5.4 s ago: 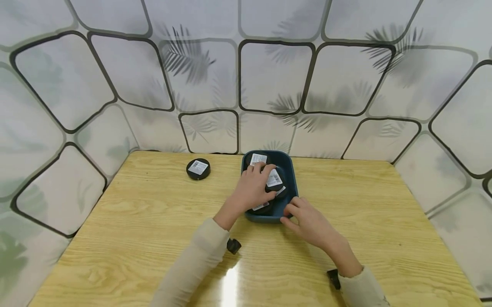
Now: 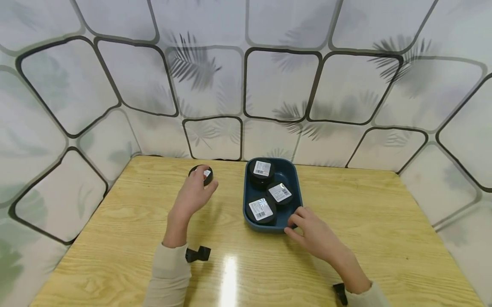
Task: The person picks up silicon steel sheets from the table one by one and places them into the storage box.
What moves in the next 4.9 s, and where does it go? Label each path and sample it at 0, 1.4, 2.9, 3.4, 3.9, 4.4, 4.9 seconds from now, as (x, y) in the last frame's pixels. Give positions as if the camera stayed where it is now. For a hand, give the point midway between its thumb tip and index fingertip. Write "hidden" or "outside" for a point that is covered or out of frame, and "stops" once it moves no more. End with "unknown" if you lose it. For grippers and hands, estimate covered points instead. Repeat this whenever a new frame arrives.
round black disc with white label: (201, 175) (201, 175) (202, 174) (204, 175) (206, 178) (209, 179) (210, 180)

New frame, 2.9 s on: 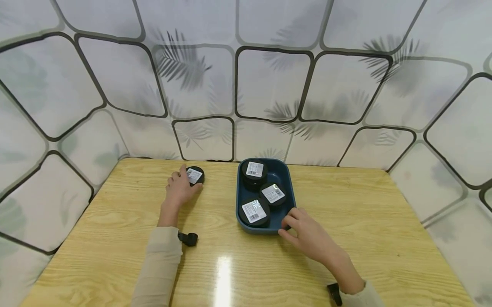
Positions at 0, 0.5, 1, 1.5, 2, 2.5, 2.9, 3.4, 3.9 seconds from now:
round black disc with white label: (194, 177) (195, 178) (198, 180) (200, 181) (202, 182) (205, 183) (206, 184) (207, 184) (209, 177)
left hand: (192, 173) (194, 175) (198, 178) (200, 180) (203, 182) (205, 183) (206, 182) (206, 181) (208, 175)

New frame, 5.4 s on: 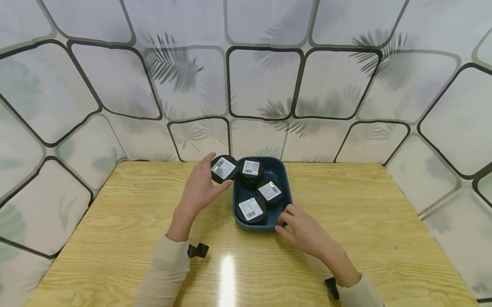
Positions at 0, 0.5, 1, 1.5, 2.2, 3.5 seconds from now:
round black disc with white label: (224, 169) (234, 172) (248, 172) (264, 176) (269, 185) (271, 187)
left hand: (222, 167) (233, 170) (246, 170) (264, 174) (271, 183) (271, 185)

